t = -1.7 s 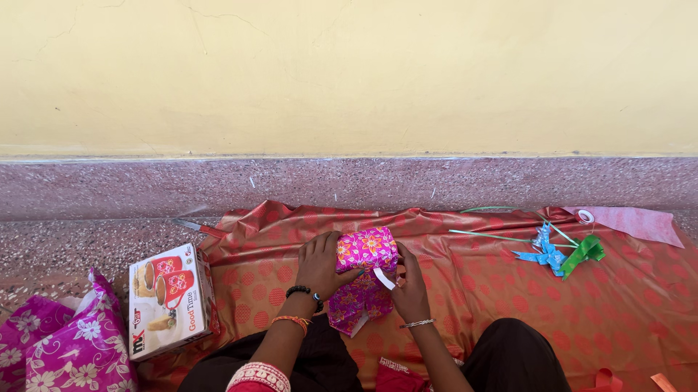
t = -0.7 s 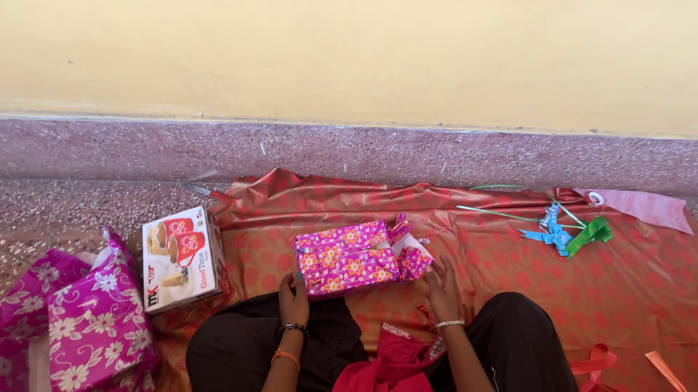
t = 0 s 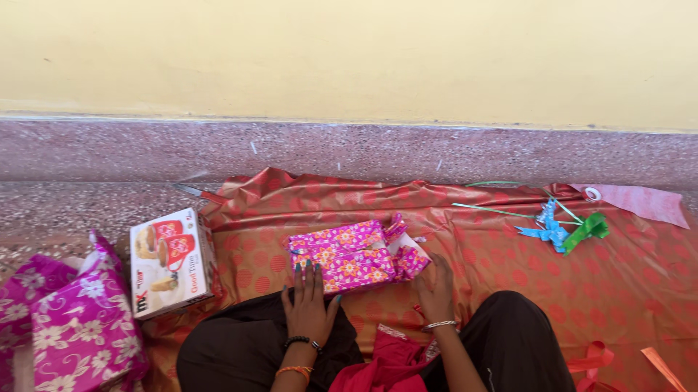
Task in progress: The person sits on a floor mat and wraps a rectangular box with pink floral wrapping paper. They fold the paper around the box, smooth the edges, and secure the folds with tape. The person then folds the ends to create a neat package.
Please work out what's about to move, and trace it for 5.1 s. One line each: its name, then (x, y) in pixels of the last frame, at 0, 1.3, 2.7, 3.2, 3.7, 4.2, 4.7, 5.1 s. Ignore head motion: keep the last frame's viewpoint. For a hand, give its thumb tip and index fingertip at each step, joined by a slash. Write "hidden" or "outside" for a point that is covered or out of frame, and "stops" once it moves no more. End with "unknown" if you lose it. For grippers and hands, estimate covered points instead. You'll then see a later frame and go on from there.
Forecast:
box wrapped in pink floral paper: (347, 258) (349, 255) (366, 247) (369, 252) stops
left hand: (338, 296)/(315, 268) (301, 240)/(280, 220) (353, 311)/(333, 292) (355, 313)/(346, 294) (362, 329)/(347, 293) (372, 339)/(348, 297) (358, 315)/(347, 289) (355, 314)/(346, 285)
right hand: (417, 276)/(432, 253) (396, 336)/(391, 310) (406, 311)/(406, 305) (401, 316)/(398, 310) (402, 311)/(412, 280) (388, 316)/(391, 299) (383, 319)/(389, 305) (398, 323)/(403, 302)

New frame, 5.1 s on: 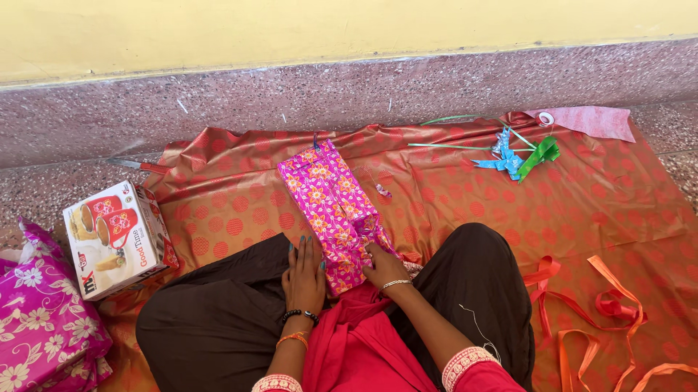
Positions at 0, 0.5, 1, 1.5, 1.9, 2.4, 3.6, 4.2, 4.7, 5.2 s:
box wrapped in pink floral paper: (329, 205) (328, 206) (323, 205) (321, 199) (321, 201) (321, 202) (321, 199) (321, 206) (308, 208) (299, 199)
left hand: (321, 267)/(309, 240) (313, 260)/(306, 252) (315, 249)/(306, 240) (294, 255)/(296, 256) (298, 259)/(292, 257) (297, 260)/(288, 249) (312, 257)/(314, 244) (289, 232)/(285, 220) (252, 169)/(281, 167) (268, 169)/(282, 164)
right hand: (364, 268)/(368, 248) (387, 258)/(389, 248) (359, 252)/(361, 230) (361, 247)/(361, 245) (359, 245)/(362, 245) (364, 246)/(365, 233) (357, 252)/(341, 239) (351, 227)/(349, 206) (348, 257)/(349, 221) (304, 260)/(314, 210)

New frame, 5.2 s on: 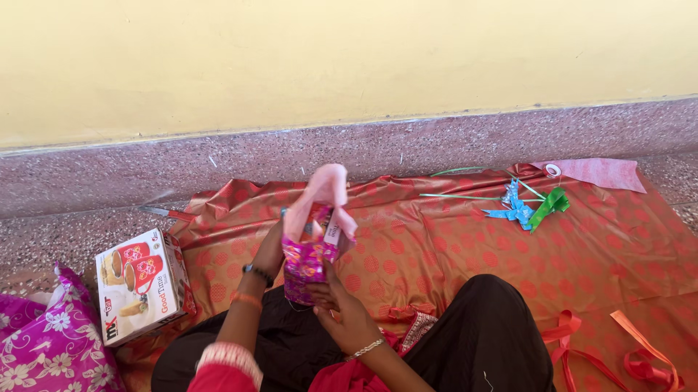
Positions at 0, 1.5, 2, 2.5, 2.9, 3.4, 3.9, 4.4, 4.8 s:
box wrapped in pink floral paper: (314, 246) (316, 248) (329, 253) (315, 260) (317, 264) (322, 260) (321, 255) stops
left hand: (286, 216)/(299, 211) (286, 250)/(277, 225) (320, 286)/(294, 237) (316, 290)/(294, 247) (310, 281)/(284, 239) (309, 281)/(279, 235) (311, 262)/(276, 231) (313, 262)/(276, 230) (317, 284)/(273, 241)
right hand: (318, 309)/(329, 258) (347, 248)/(354, 218) (361, 231)/(362, 188) (307, 248)/(314, 241) (326, 233)/(321, 214) (358, 267)/(378, 197) (341, 242)/(355, 214) (329, 268)/(336, 248) (325, 261)/(339, 235)

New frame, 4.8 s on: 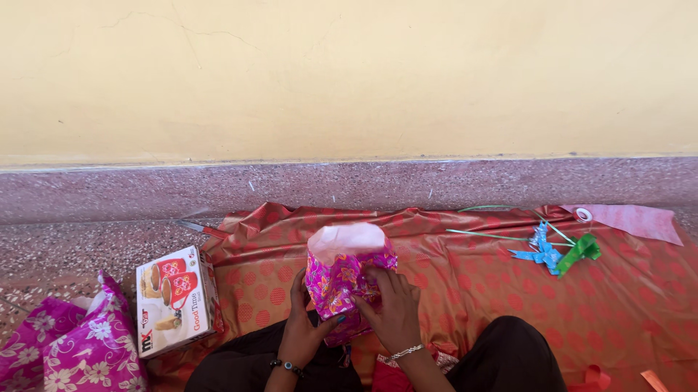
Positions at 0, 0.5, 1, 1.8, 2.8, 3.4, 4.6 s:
box wrapped in pink floral paper: (349, 289) (345, 292) (346, 289) (344, 290) (344, 279) stops
left hand: (341, 318)/(301, 270) (343, 318)/(312, 271) (334, 301)/(308, 264) (331, 298)/(296, 263) (354, 325)/(338, 283) (340, 314)/(338, 275) (341, 300)/(340, 275)
right hand: (353, 297)/(368, 271) (352, 268)/(359, 263) (372, 271)/(378, 257) (367, 289)/(361, 281) (365, 286)/(360, 277) (356, 282)/(353, 266) (352, 274)/(365, 250)

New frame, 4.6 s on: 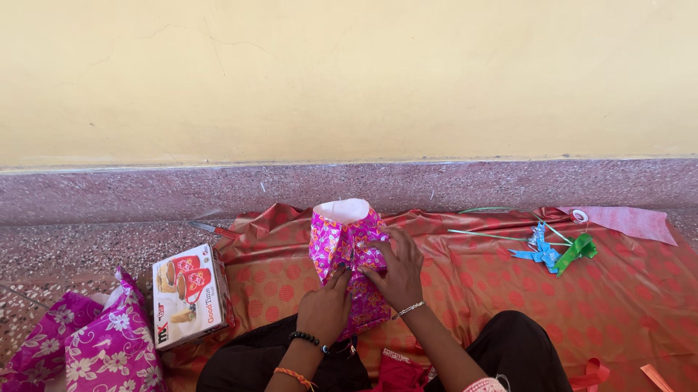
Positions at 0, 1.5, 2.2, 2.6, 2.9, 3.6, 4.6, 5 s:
left hand: (348, 295)/(347, 272) (351, 309)/(353, 275) (351, 316)/(356, 278) (352, 317)/(357, 279) (350, 314)/(356, 277) (352, 307)/(349, 273) (353, 315)/(341, 278) (332, 308)/(320, 284)
right hand: (359, 269)/(372, 246) (361, 267)/(381, 231) (362, 225)/(366, 221) (363, 227)/(361, 211) (363, 218)/(368, 213) (378, 264)/(392, 249) (364, 272)/(392, 246) (363, 271)/(391, 251)

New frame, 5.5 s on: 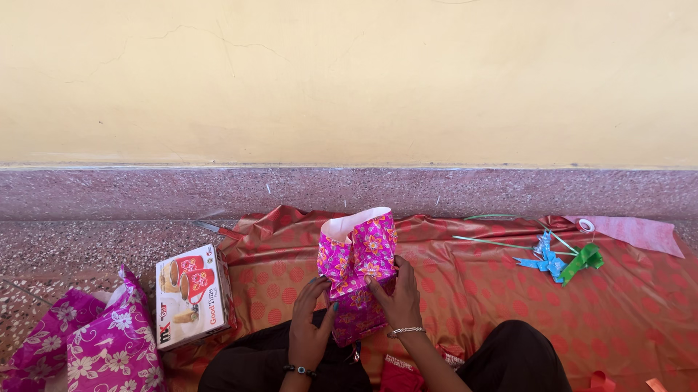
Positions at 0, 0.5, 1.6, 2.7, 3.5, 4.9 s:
left hand: (335, 305)/(325, 283) (329, 294)/(324, 280) (328, 221)/(323, 209) (329, 288)/(326, 283) (333, 293)/(328, 281) (331, 279)/(319, 274)
right hand: (367, 279)/(393, 258) (367, 278)/(390, 260) (369, 280)/(393, 262) (367, 283)/(389, 263) (368, 280)/(389, 265) (379, 272)/(385, 260)

